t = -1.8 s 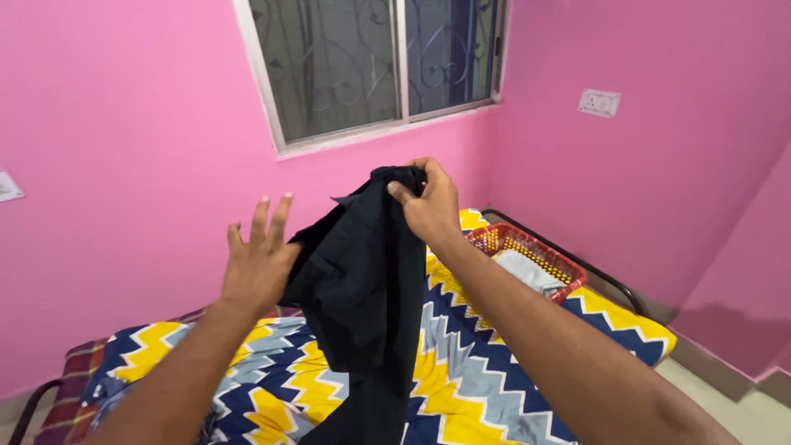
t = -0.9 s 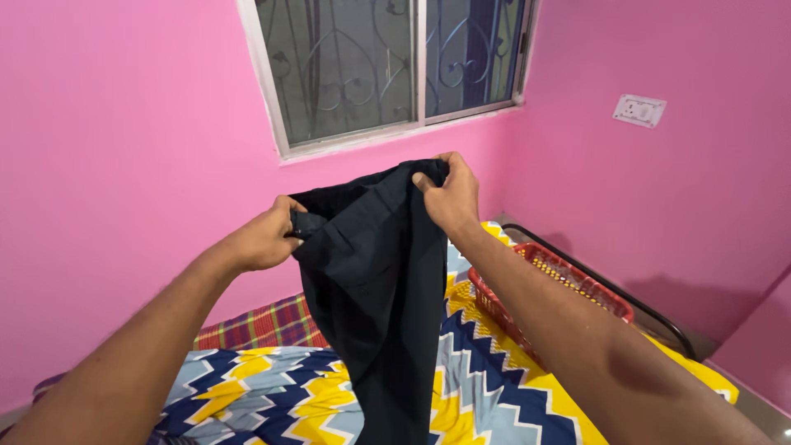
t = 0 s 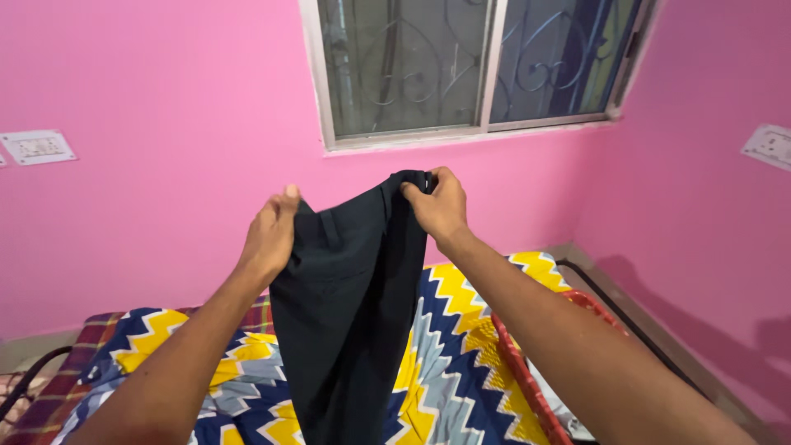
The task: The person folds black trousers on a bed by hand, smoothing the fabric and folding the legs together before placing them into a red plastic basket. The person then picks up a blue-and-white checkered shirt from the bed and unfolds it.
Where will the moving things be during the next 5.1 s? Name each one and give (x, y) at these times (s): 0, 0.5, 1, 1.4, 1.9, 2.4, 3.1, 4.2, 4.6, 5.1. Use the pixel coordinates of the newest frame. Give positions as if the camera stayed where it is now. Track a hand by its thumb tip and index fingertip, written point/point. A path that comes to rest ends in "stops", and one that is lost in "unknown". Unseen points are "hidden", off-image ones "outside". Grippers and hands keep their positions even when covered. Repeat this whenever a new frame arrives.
black trousers: (350, 321) (364, 311) (324, 334) (330, 334) (337, 333) (331, 329) (322, 338) (321, 351) (312, 355) (319, 358)
left hand: (286, 192)/(290, 218) (308, 230)/(305, 239) (300, 207)/(292, 218) (289, 214)/(292, 198) (303, 206)/(287, 198) (303, 257)/(303, 207) (268, 202)/(282, 215) (270, 222)/(293, 242) (281, 257)/(290, 250) (273, 240)/(290, 242)
right hand: (406, 188)/(423, 186) (400, 182)/(417, 180) (327, 212)/(315, 227) (313, 238)/(311, 223) (314, 227)/(317, 222) (320, 205)/(325, 213) (317, 220)/(319, 221) (312, 240)/(310, 239) (296, 240)/(297, 256) (302, 258)/(296, 251)

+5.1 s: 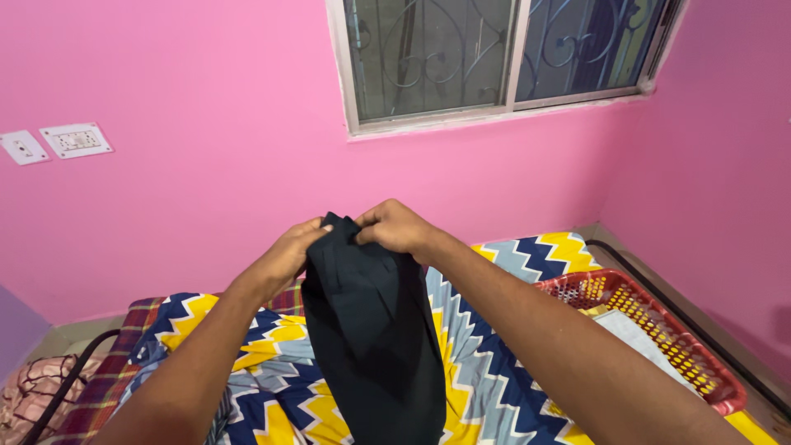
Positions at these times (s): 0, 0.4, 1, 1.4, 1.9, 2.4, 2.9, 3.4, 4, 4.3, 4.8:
black trousers: (376, 342) (374, 340) (361, 338) (366, 331) (373, 316) (391, 369) outside outside hidden hidden hidden
left hand: (326, 227)/(341, 230) (328, 227)/(332, 217) (268, 209)/(282, 203) (285, 210)/(291, 217) (297, 152)/(296, 162) (309, 181)/(280, 153) (378, 292)/(385, 241) unknown
right hand: (356, 245)/(348, 238) (347, 220)/(350, 224) (394, 223)/(403, 208) (402, 219)/(407, 188) (414, 173)/(440, 156) (451, 204)/(437, 170) (639, 217)/(625, 185) unknown

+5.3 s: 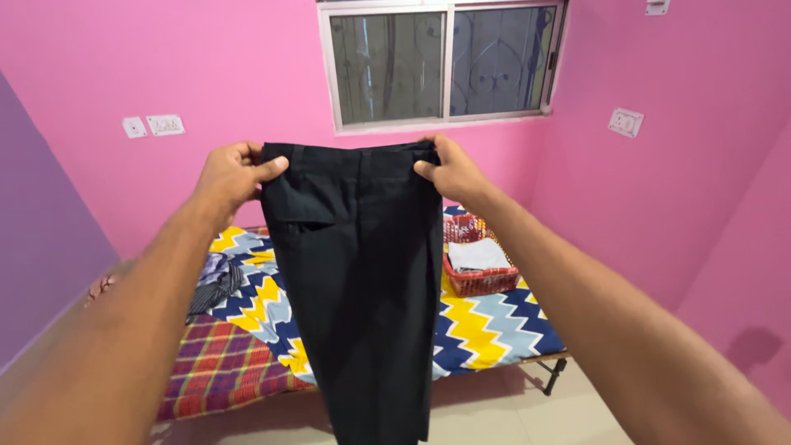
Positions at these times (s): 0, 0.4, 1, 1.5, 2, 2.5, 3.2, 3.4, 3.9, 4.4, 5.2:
black trousers: (363, 309) (375, 311) (367, 301) (363, 253) (366, 251) (372, 247) (372, 292) (373, 301) (380, 319) stops
left hand: (284, 163)/(276, 158) (292, 166)/(281, 159) (290, 173)/(281, 168) (302, 151)/(295, 147) (313, 159)/(309, 157) (334, 183)/(329, 183) (340, 232)/(336, 232) (342, 243)/(339, 242) (365, 268)/(351, 258) (366, 272)/(356, 262) (369, 274)/(359, 264)
right hand: (415, 167)/(415, 147) (418, 164)/(416, 145) (403, 170)/(401, 156) (392, 147)/(393, 136) (385, 156)/(388, 146) (389, 178)/(393, 170) (385, 230)/(386, 227) (385, 240)/(387, 236) (374, 267)/(379, 254) (373, 268)/(384, 258) (389, 281)/(392, 271)

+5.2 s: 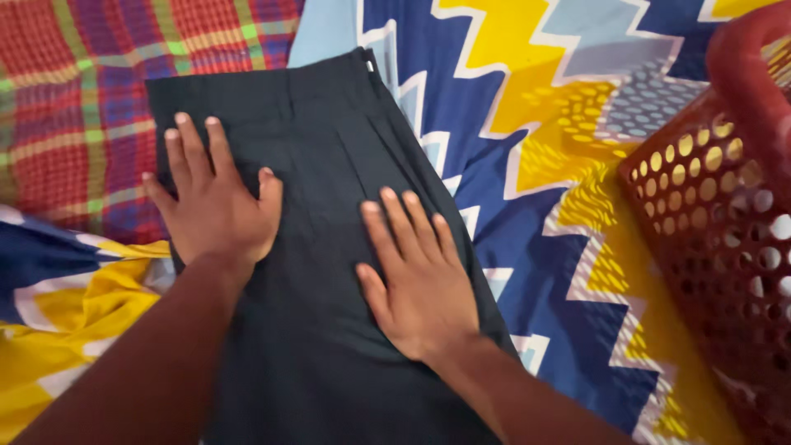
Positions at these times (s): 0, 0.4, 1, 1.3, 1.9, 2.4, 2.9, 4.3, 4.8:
black trousers: (340, 284) (340, 284) (340, 284) (340, 284) (376, 369) (385, 386) (396, 422) outside outside
left hand: (269, 176)/(211, 122) (295, 169)/(271, 142) (356, 373)/(301, 320) outside/(325, 435) outside outside outside outside outside
right hand: (361, 268)/(376, 201) (382, 260)/(398, 193) (381, 377)/(391, 290) outside/(426, 406) outside outside outside outside outside

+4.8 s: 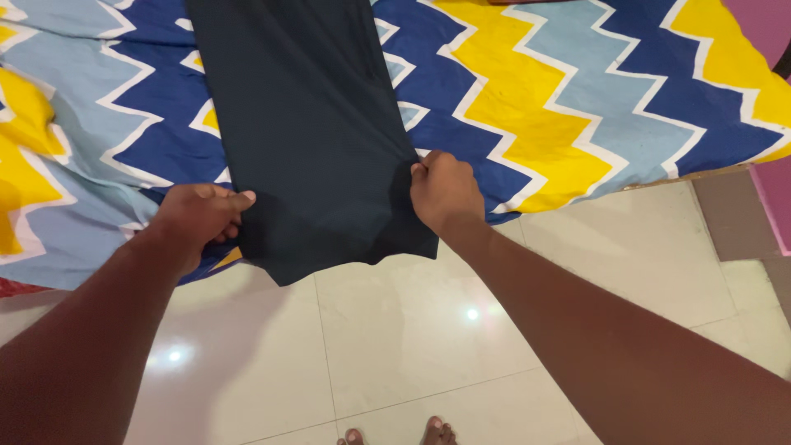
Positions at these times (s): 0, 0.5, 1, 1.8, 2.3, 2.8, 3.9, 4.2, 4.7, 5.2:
black trousers: (307, 87) (301, 66) (301, 67) (290, 48) (296, 50) (291, 39) (277, 15) (278, 16) (276, 22) (289, 48)
left hand: (251, 199)/(243, 215) (237, 162)/(231, 182) (238, 98)/(238, 117) (197, 15)/(191, 33) outside outside outside outside outside (213, 15)/outside
right hand: (418, 165)/(425, 173) (408, 128)/(412, 134) (383, 91)/(392, 89) outside/(358, 14) outside outside outside outside outside (333, 19)/(362, 8)

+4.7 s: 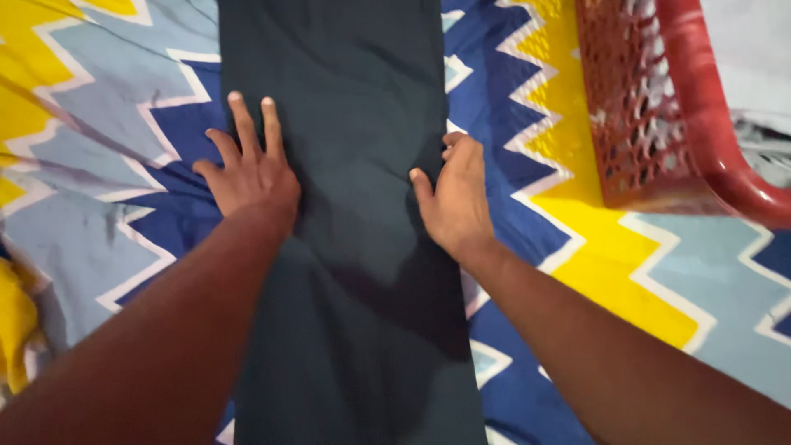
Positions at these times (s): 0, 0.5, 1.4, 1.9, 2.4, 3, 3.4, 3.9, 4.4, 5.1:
black trousers: (346, 179) (351, 230) (340, 376) outside outside outside (325, 199) (316, 49) (308, 29) (323, 41)
left hand: (274, 160)/(265, 101) (271, 245)/(281, 194) outside outside outside outside (159, 217)/(142, 225) outside outside outside
right hand: (418, 173)/(448, 138) (426, 242)/(464, 224) outside outside outside outside (479, 202)/(491, 178) outside outside outside

